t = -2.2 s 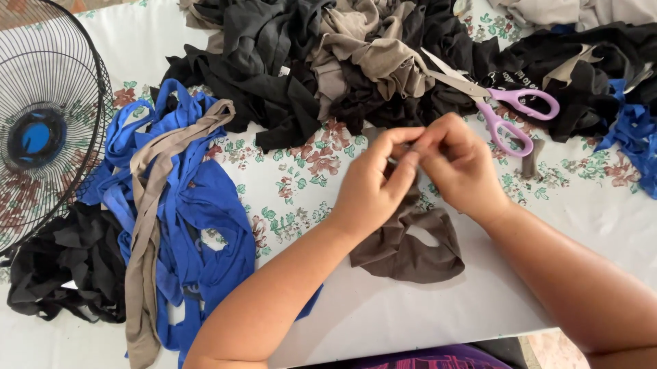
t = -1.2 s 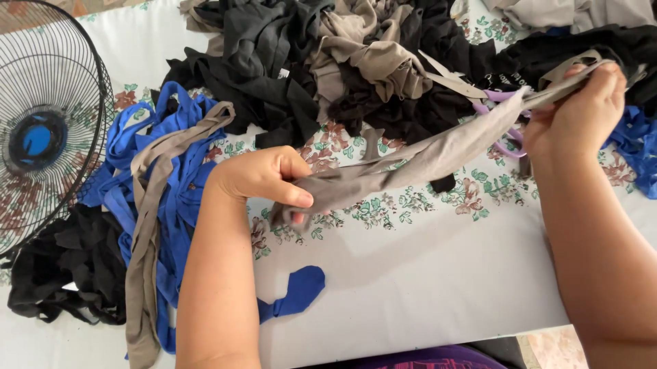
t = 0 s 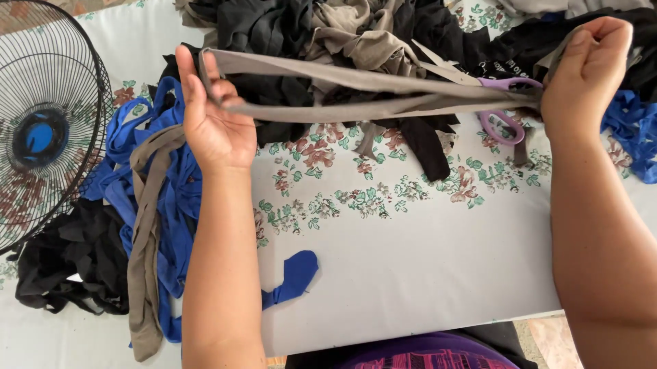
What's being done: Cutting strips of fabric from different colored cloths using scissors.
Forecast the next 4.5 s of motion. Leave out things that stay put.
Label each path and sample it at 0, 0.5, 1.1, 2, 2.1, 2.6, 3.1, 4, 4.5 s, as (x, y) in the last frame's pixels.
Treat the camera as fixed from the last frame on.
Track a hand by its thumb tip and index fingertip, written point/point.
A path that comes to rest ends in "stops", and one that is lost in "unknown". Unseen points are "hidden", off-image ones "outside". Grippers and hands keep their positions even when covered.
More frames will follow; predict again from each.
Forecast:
taupe fabric strip: (380, 97) (399, 152) (410, 155) (406, 158) (395, 158) (380, 156) (373, 158) (355, 155) (343, 153)
purple-handled scissors: (483, 90) (483, 90) (483, 90) (483, 90) (483, 90) (459, 90) (476, 99) (400, 101) (372, 143)
left hand: (187, 79)/(182, 56) (335, 107)/(331, 104) (394, 138)/(388, 105) (399, 140)/(399, 139) (376, 123)/(380, 122) (335, 99)/(347, 95) (337, 96)/(339, 91) (308, 81)/(314, 78) (308, 81)/(314, 74)
right hand: (585, 29)/(581, 37) (443, 145)/(433, 149) (429, 139)/(428, 124) (452, 116)/(440, 105) (502, 93)/(500, 77) (468, 124)/(496, 90) (495, 129)/(510, 107) (450, 113)/(403, 146) (386, 181)/(381, 174)

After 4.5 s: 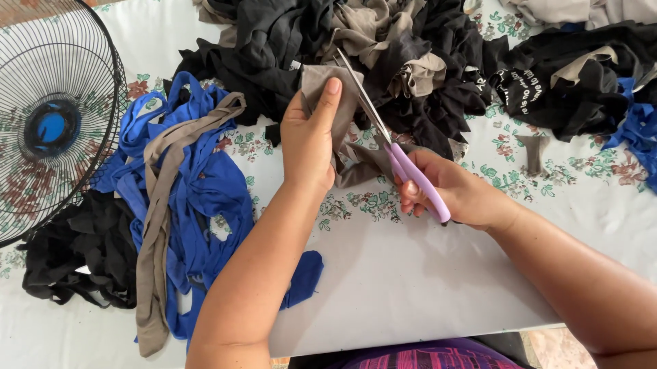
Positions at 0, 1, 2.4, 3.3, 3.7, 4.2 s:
taupe fabric strip: (359, 156) (368, 159) (383, 158) (388, 171) stops
purple-handled scissors: (391, 148) (408, 148) (440, 148) (435, 154) stops
left hand: (330, 82)/(335, 75) (336, 82)/(336, 115) (361, 112)/(363, 125) (383, 144)/(387, 140) (380, 142)/(383, 138) (377, 150)/(379, 147)
right hand: (402, 186)/(395, 179) (412, 182)/(419, 186) (443, 181)/(473, 177) (435, 194)/(459, 166) (436, 179)/(472, 168) (444, 180)/(485, 166)

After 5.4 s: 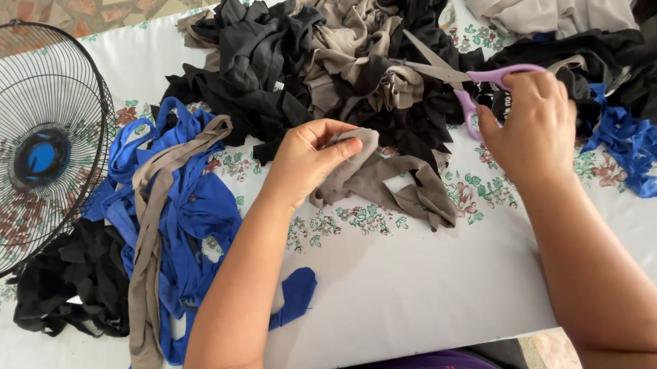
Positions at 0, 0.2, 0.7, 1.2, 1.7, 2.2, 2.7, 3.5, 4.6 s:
taupe fabric strip: (372, 177) (371, 177) (384, 170) (384, 153) (394, 119) (380, 115) (369, 154) (362, 160) (413, 105)
purple-handled scissors: (465, 82) (467, 93) stops
left hand: (358, 144)/(360, 133) (350, 135)/(351, 126) (372, 174)/(370, 165) (411, 198)/(403, 177) (229, 133)/(254, 128) (200, 100)/(225, 93) (226, 110)/(223, 120) (238, 112)/(216, 75) (231, 105)/(223, 96)
right hand: (475, 112)/(506, 90) (501, 110)/(513, 88) (408, 184)/(413, 173) (468, 118)/(460, 128) (533, 90)/(511, 76) (477, 107)/(498, 68) (428, 159)/(443, 164) (418, 148)/(417, 137) (575, 77)/(558, 75)

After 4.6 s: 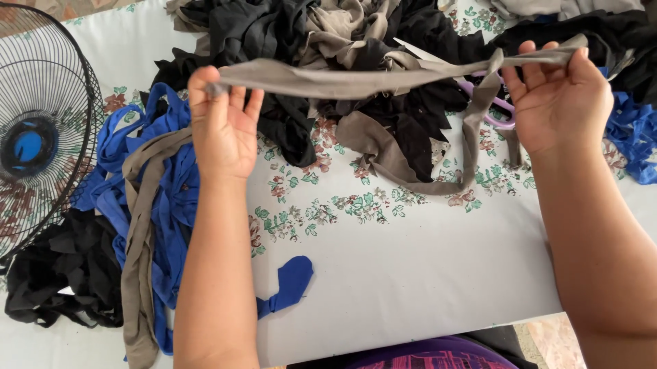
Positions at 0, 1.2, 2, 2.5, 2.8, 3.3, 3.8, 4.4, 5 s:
taupe fabric strip: (411, 82) (411, 155) (402, 152) (399, 144) (404, 164) (417, 157) (407, 153) (413, 161) (401, 160)
left hand: (218, 84)/(210, 75) (398, 152)/(397, 145) (379, 127)/(376, 105) (364, 119)/(362, 106) (388, 131)/(390, 124) (418, 167)/(418, 122) (392, 138)/(402, 118) (411, 153)/(411, 146) (398, 143)/(396, 133)
right hand: (582, 48)/(565, 47) (450, 114)/(444, 116) (443, 136)/(431, 133) (436, 134)/(436, 127) (425, 146)/(416, 139) (443, 135)/(436, 134) (438, 129)/(426, 124) (435, 144)/(431, 110) (433, 136)/(425, 138)

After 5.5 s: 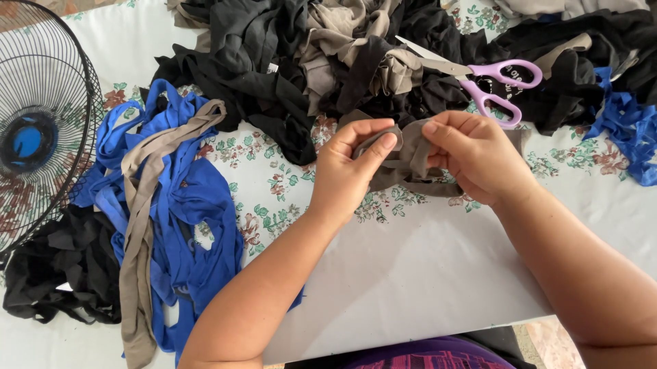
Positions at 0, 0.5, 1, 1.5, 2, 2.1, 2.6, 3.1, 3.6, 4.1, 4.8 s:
taupe fabric strip: (409, 159) (404, 162) (410, 164) (418, 166) (411, 170) (411, 172) (404, 169) (406, 170) (408, 170) (416, 163) (400, 167)
left hand: (391, 138)/(391, 126) (403, 148)/(403, 131) (401, 157)/(403, 151) (419, 168)/(414, 155) (409, 159)/(405, 148) (403, 158)/(388, 160) (390, 154)/(393, 149) (398, 165)/(396, 155) (397, 163)/(395, 161) (406, 158)/(389, 158) (389, 151)/(389, 148)
right hand: (432, 125)/(425, 133) (428, 135)/(417, 140) (428, 147)/(415, 141) (428, 135)/(419, 138) (423, 150)/(410, 146) (415, 155)/(408, 147) (415, 159)/(420, 142) (417, 161)/(415, 150) (423, 161)/(414, 150) (462, 112)/(458, 117) (413, 154)/(405, 133)

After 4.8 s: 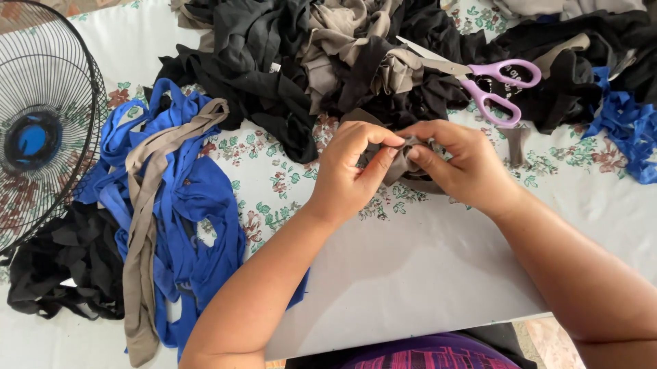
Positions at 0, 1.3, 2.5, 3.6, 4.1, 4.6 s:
taupe fabric strip: (403, 164) (405, 153) (429, 139) (283, 105) (235, 245) (209, 219)
left hand: (393, 148)/(392, 145) (387, 142)/(393, 139) (411, 152)/(414, 173) (51, 89)/(72, 53) (206, 110)/(188, 131) (369, 108)/(350, 110)
right hand: (416, 151)/(409, 130) (416, 142)/(413, 124) (510, 72)/(537, 102) (415, 132)/(412, 109) (398, 163)/(375, 146) (392, 163)/(384, 154)

